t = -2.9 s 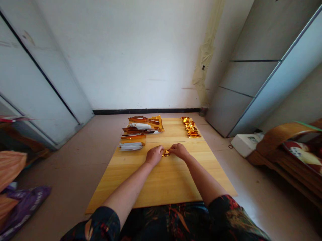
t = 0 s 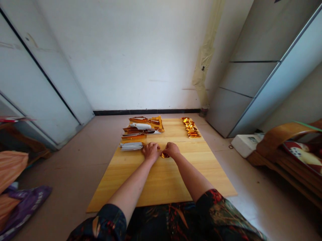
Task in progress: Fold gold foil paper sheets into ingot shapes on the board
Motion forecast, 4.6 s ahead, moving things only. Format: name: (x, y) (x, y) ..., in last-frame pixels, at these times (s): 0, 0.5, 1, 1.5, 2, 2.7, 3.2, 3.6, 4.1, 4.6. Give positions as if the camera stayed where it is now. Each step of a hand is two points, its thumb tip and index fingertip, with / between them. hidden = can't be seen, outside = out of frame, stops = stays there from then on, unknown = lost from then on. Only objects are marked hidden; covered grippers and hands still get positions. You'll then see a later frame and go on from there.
left hand: (161, 150)/(159, 149) (157, 152)/(159, 150) (163, 155)/(163, 154) (161, 155)/(163, 154) (161, 152)/(165, 153) (160, 153)/(164, 155) (164, 153)/(165, 152) (164, 153)/(163, 157) stops
right hand: (164, 153)/(166, 150) (168, 153)/(167, 150) (167, 152)/(165, 151) (169, 155)/(168, 154) (167, 157)/(168, 157) (168, 157)/(169, 158) (169, 155)/(168, 158) (168, 153)/(167, 156) stops

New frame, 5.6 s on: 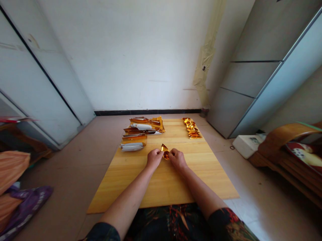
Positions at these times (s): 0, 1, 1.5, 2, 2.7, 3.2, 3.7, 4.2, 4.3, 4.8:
gold foil paper ingot: (166, 152) (165, 151) (164, 152) (181, 146) (197, 141) (191, 143) (174, 148) stops
left hand: (162, 151)/(161, 156) (163, 151)/(161, 157) (163, 151)/(162, 157) (163, 152)/(161, 157) (164, 151)/(163, 156) (172, 152)/(171, 149) (173, 149)/(174, 145) stops
right hand: (170, 154)/(170, 156) (169, 153)/(170, 157) (169, 154)/(169, 157) (187, 146)/(186, 148) (201, 140)/(200, 141) (195, 142)/(195, 143) (179, 148)/(179, 149) (180, 149)/(179, 148) (180, 150)/(179, 147) (181, 149)/(179, 150)

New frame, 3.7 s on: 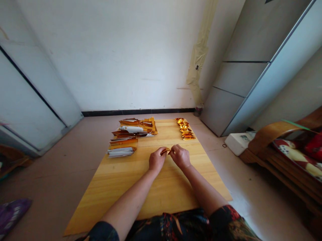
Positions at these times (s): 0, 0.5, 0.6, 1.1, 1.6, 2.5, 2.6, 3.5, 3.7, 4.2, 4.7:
gold foil paper ingot: (167, 151) (168, 152) (168, 152) (168, 153) (168, 152) (192, 141) (192, 141) (178, 143) (168, 147) (162, 151) (161, 151)
left hand: (166, 153)/(167, 148) (165, 153)/(167, 149) (165, 153)/(166, 148) (165, 152)/(166, 149) (167, 155)/(163, 145) (163, 158)/(163, 152) (163, 158)/(163, 153) (169, 148)/(169, 146) (169, 150)/(167, 145) (163, 154)/(159, 149) (163, 154)/(162, 152)
right hand: (172, 150)/(173, 152) (173, 152)/(172, 151) (173, 152)/(172, 150) (174, 151)/(172, 153) (176, 151)/(174, 151) (196, 141)/(195, 142) (197, 141)/(195, 142) (186, 144)/(184, 145) (177, 149)/(176, 151) (169, 156)/(169, 157) (167, 157)/(167, 157)

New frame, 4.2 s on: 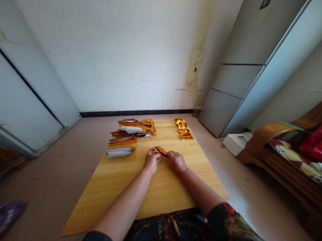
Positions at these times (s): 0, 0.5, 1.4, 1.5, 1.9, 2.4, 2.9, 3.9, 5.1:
gold foil paper ingot: (160, 151) (159, 151) (160, 153) (160, 154) (162, 157) stops
left hand: (161, 154)/(158, 149) (162, 154)/(160, 152) (154, 155)/(155, 148) (155, 155)/(157, 150) (157, 155)/(155, 155) (156, 158)/(155, 158) (156, 158)/(154, 158) (155, 163)/(155, 165) (158, 159)/(158, 161)
right hand: (168, 156)/(167, 157) (166, 157)/(165, 157) (167, 155)/(166, 158) (168, 156)/(165, 159) (168, 162)/(164, 158) (167, 158)/(167, 159) (167, 159)/(166, 161) (166, 163)/(165, 164) (163, 161)/(163, 160)

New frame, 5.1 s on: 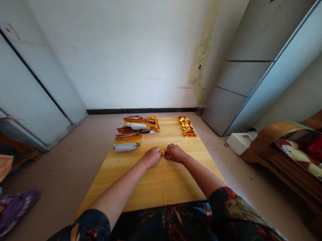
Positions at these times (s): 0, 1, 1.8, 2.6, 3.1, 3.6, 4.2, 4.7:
left hand: (161, 155)/(162, 157) (155, 152)/(157, 151) (155, 151)/(156, 149) (157, 151)/(157, 148) (157, 150)/(157, 147) (157, 149)/(157, 145) stops
right hand: (166, 157)/(166, 156) (165, 152)/(165, 154) (167, 151)/(165, 152) (168, 150)/(168, 147) (167, 150)/(168, 147) (167, 149)/(169, 147) stops

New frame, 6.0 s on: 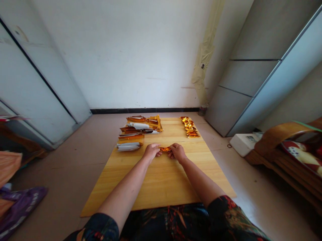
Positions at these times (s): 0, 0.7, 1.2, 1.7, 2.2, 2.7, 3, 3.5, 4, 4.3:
gold foil paper ingot: (165, 149) (163, 148) (160, 145) (159, 145) (160, 146) (161, 145) (160, 146) (161, 144) (162, 144) (163, 144)
right hand: (170, 147)/(170, 148) (168, 149)/(168, 148) (167, 147)/(166, 147) (166, 147)/(164, 148) (166, 147)/(165, 150) (166, 147)/(166, 150) (166, 148)/(167, 151) (165, 150)/(167, 149) (164, 147)/(163, 143) (165, 146)/(162, 145)

